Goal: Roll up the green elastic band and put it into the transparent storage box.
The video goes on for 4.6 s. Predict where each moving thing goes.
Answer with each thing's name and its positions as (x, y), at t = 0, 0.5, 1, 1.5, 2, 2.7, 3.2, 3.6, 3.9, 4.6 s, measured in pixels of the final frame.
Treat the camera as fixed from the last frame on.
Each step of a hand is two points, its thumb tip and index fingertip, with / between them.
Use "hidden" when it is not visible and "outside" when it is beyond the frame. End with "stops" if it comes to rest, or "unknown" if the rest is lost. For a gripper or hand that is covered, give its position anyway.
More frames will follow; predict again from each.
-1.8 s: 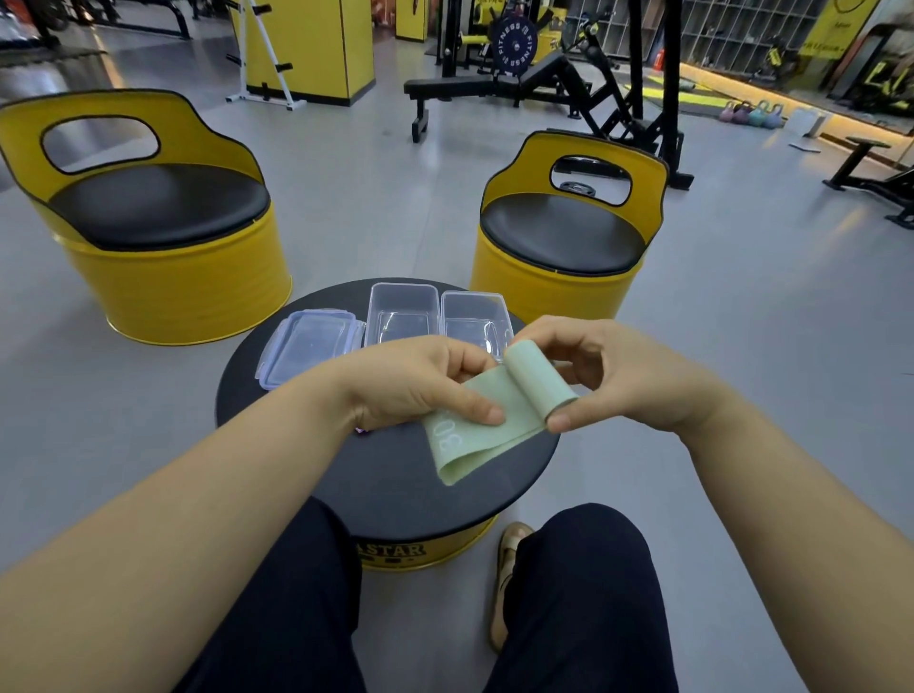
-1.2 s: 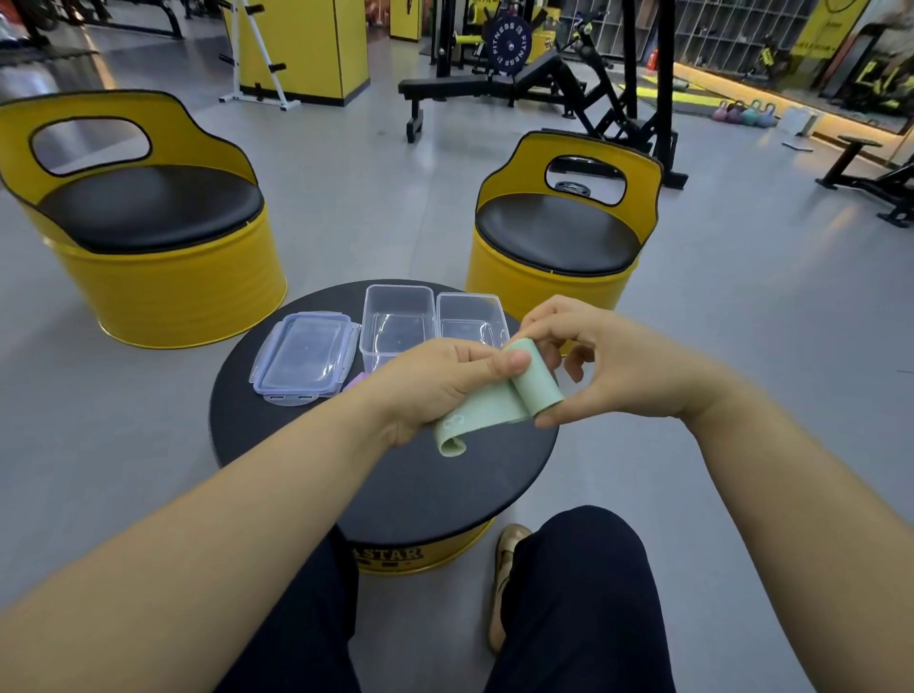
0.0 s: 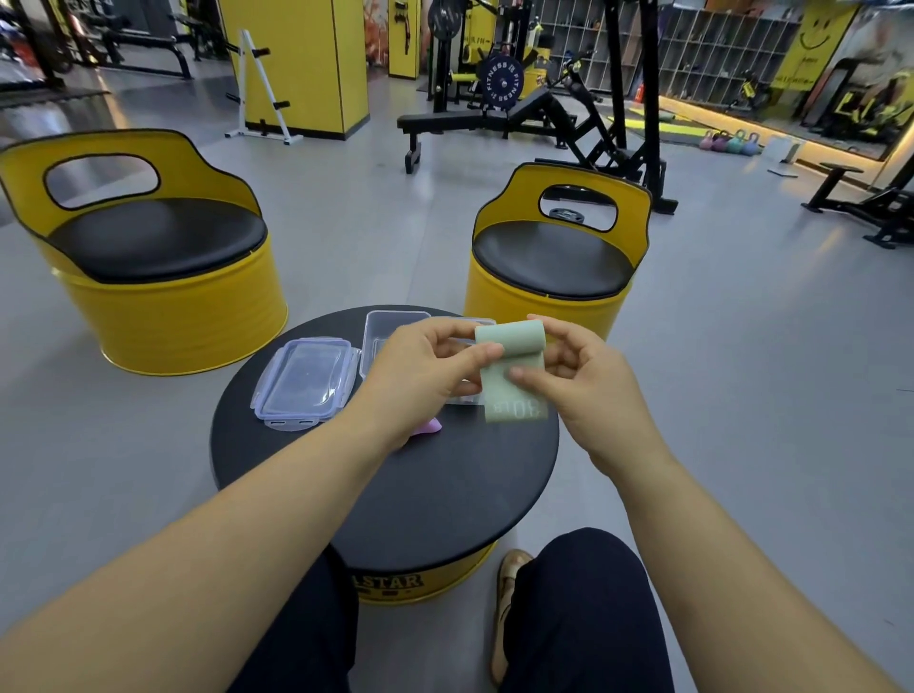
green elastic band: (513, 364) (519, 367) (511, 370) (505, 371) (500, 364) (475, 430) (477, 425) (488, 392) (487, 389) (496, 368)
left hand: (505, 347)/(503, 334) (500, 363)/(500, 335) (502, 376)/(500, 340) (498, 364)/(499, 353) (503, 380)/(499, 348) (480, 454)/(479, 422) (483, 439)/(487, 423) (490, 400)/(494, 383) (491, 397)/(493, 383) (487, 362)/(493, 359)
right hand: (507, 369)/(518, 319) (528, 363)/(516, 341) (528, 337)/(515, 337) (514, 370)/(508, 335) (511, 361)/(504, 347) (482, 428)/(481, 414) (479, 434)/(480, 410) (493, 379)/(492, 376) (494, 382)/(493, 377) (498, 375)/(499, 358)

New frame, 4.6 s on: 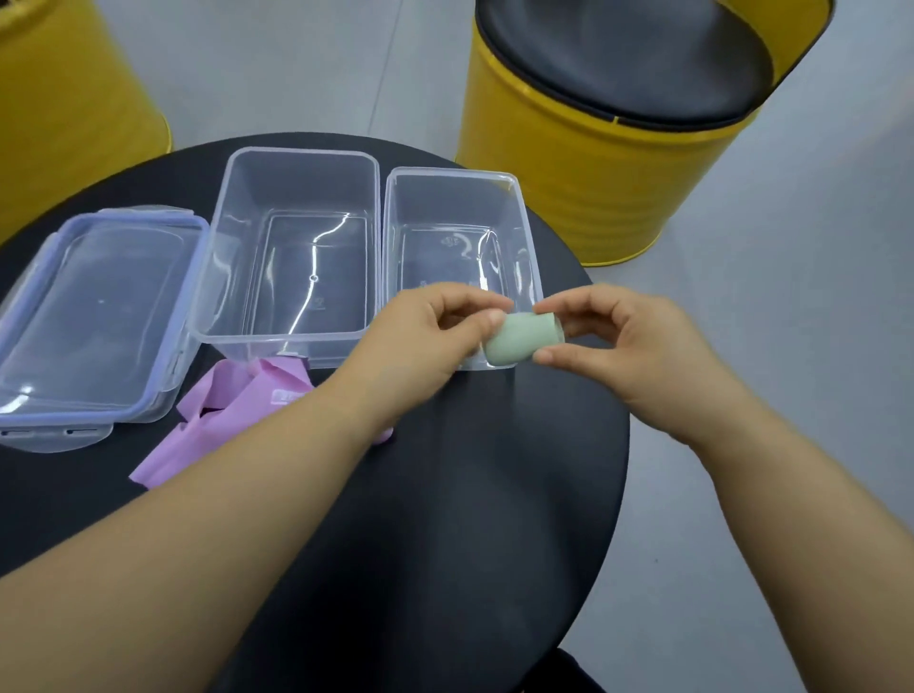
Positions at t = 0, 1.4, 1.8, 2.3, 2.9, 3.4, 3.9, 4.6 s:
green elastic band: (521, 336) (499, 329) (498, 336) (500, 336) (509, 335) stops
left hand: (498, 313)/(515, 309) (478, 330)/(475, 315) (477, 332)/(475, 318) (479, 328)/(480, 318) (481, 318)/(485, 323) (482, 314)/(483, 318) (527, 330)/(503, 324) (507, 326)/(512, 324)
right hand: (528, 356)/(532, 311) (499, 334)/(475, 317) (504, 331)/(480, 326) (500, 334)/(493, 321) (507, 325)/(492, 313) (510, 311)/(495, 304) (516, 308)/(508, 308) (543, 329)/(537, 311)

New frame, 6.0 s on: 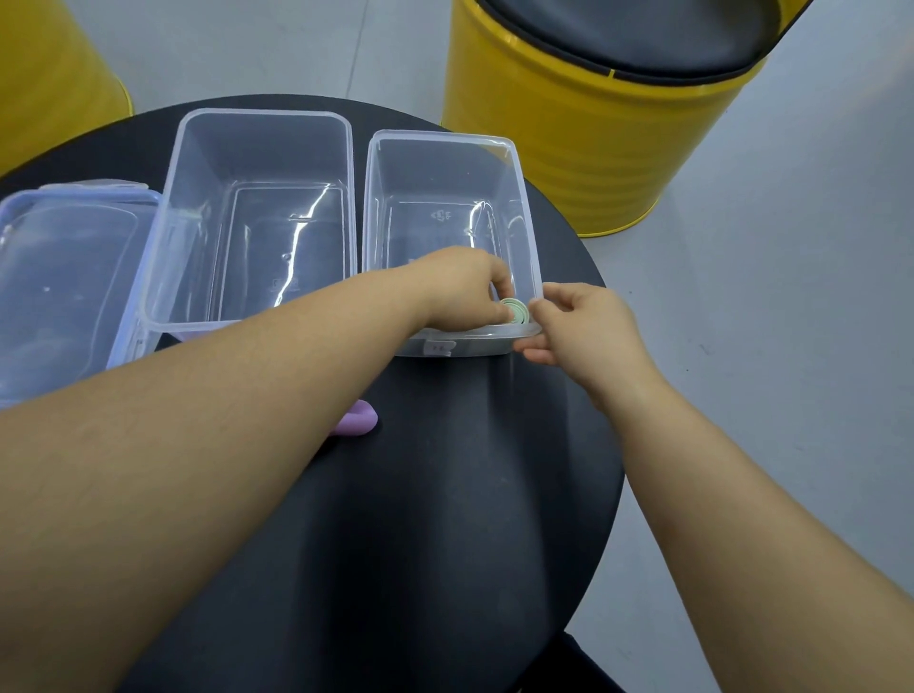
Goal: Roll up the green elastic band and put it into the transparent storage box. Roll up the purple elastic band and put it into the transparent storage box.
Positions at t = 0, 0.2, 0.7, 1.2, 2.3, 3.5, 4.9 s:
green elastic band: (514, 310) (514, 310) (514, 310) (512, 310) (486, 334) stops
bunch of purple elastic bands: (356, 419) (356, 419) (356, 419) (356, 419) (260, 398) (260, 509) (358, 470)
left hand: (517, 307)/(510, 301) (519, 305)/(510, 298) (511, 300)/(511, 298) (507, 284)/(506, 289) (198, 476)/(200, 420) (119, 393)/(91, 451) (178, 480)/(147, 529)
right hand: (537, 305)/(535, 286) (535, 302)/(538, 283) (535, 300)/(535, 284) (534, 292)/(535, 284) (299, 452)/(334, 370) (302, 496)/(331, 452) (411, 395)/(380, 400)

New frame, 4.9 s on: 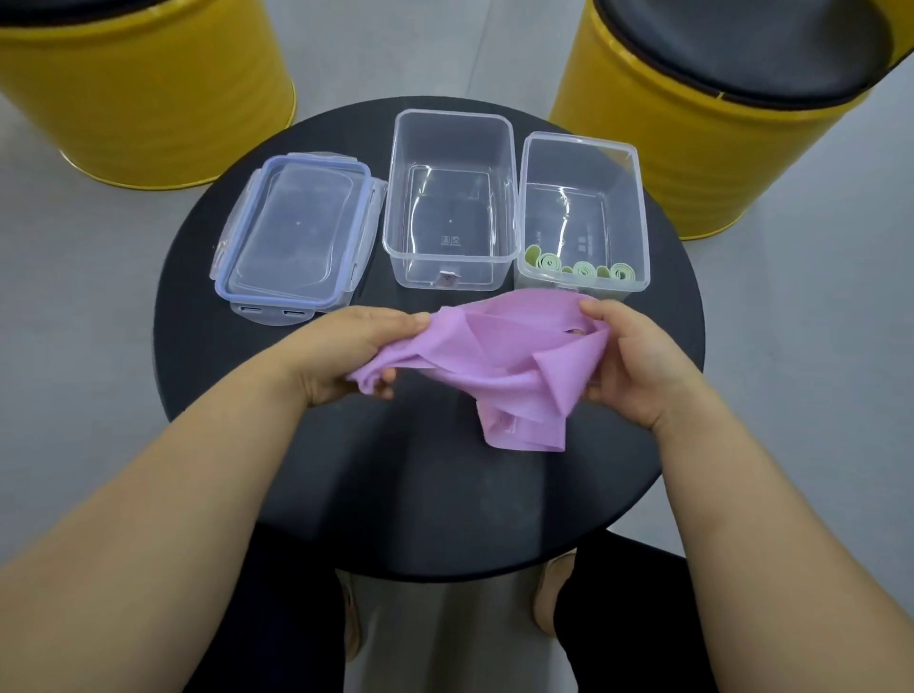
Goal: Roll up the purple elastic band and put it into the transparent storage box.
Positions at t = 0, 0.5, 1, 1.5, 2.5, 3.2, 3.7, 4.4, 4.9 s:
bunch of purple elastic bands: (514, 357) (498, 380) (513, 351) (460, 354) (476, 414) (480, 394) (482, 382) (449, 407) (484, 412)
left hand: (436, 328)/(421, 350) (420, 308)/(416, 316) (371, 230)/(402, 230) (415, 250)/(487, 241) (448, 374)/(424, 397) (371, 263)/(382, 267) (363, 265)/(331, 195) (436, 356)/(433, 333) (452, 317)/(447, 341)
right hand: (570, 303)/(548, 305) (592, 283)/(560, 310) (617, 264)/(621, 240) (460, 464)/(453, 413) (514, 315)/(512, 346) (586, 337)/(579, 357) (592, 370)/(586, 362) (482, 409)/(492, 390) (499, 311)/(480, 339)

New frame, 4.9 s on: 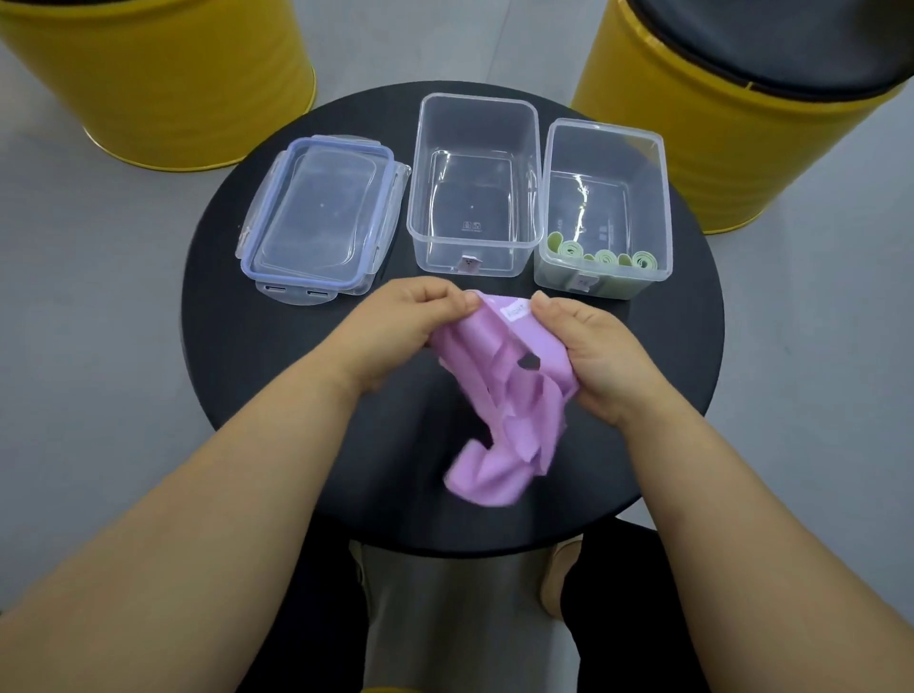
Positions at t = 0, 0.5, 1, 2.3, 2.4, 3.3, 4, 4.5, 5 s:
purple elastic band: hidden (450, 297) (413, 352) (378, 301) (382, 305) (502, 345) hidden hidden hidden
bunch of purple elastic bands: (507, 393) (500, 404) (512, 363) (484, 380) (489, 373) (512, 457) stops
left hand: (479, 299)/(474, 322) (430, 243)/(453, 250) (404, 287)/(417, 302) (347, 258)/(356, 264) (348, 267)/(356, 270) (434, 291)/(461, 285) unknown
right hand: (526, 294)/(505, 322) (500, 341)/(512, 348) (549, 298)/(525, 300) (516, 333)/(521, 331) (549, 293)/(550, 305) (562, 316)/(543, 315) outside unknown

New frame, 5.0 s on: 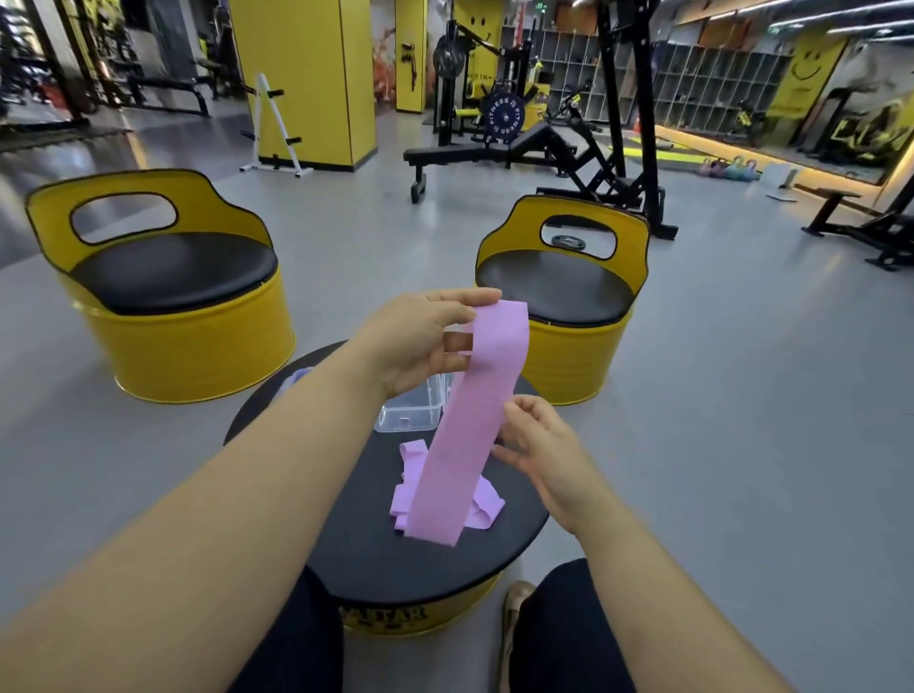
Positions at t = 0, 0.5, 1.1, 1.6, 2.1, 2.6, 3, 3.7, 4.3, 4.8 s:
purple elastic band: (471, 421) (462, 433) (508, 480) (529, 456) (487, 449) (466, 430) (488, 384) (424, 448) (388, 426) (429, 470)
left hand: (473, 317)/(504, 303) (402, 322)/(407, 308) (503, 434)/(505, 465) (512, 411)/(512, 416) (502, 386)/(534, 399) (453, 328)/(480, 334) (494, 311)/(495, 278) (350, 330)/(357, 336) (387, 396)/(386, 397) (401, 362)/(396, 371)
right hand: (495, 406)/(488, 409) (489, 479)/(480, 482) (520, 407)/(499, 392) (553, 374)/(537, 360) (507, 376)/(479, 381) (488, 416)/(493, 413) (489, 382)/(486, 353) (489, 502)/(482, 513) (447, 513)/(443, 490) (444, 560)/(434, 564)

